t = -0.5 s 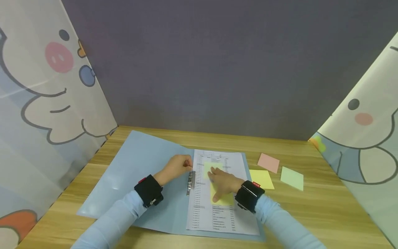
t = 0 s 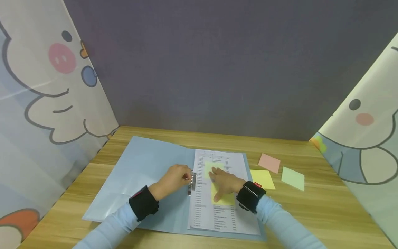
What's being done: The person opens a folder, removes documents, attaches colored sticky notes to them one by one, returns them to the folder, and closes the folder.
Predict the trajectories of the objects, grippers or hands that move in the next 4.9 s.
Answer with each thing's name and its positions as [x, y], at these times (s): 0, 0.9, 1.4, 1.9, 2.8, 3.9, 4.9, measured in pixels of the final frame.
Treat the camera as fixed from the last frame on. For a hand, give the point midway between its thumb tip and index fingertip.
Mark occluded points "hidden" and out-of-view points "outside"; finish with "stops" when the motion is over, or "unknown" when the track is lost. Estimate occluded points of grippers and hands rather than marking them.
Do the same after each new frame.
light blue folder: [179, 194] [179, 192] [179, 193] [179, 193] [180, 192] [177, 188] [174, 184]
left hand: [188, 185] [189, 183] [190, 185] [190, 187] [191, 189] [198, 229] [188, 222]

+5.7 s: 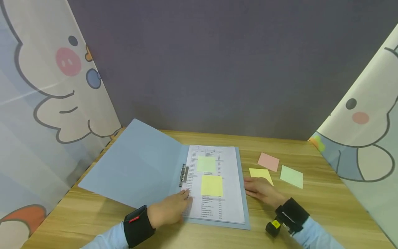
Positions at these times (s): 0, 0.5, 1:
left hand: [185, 215] [143, 176] unknown

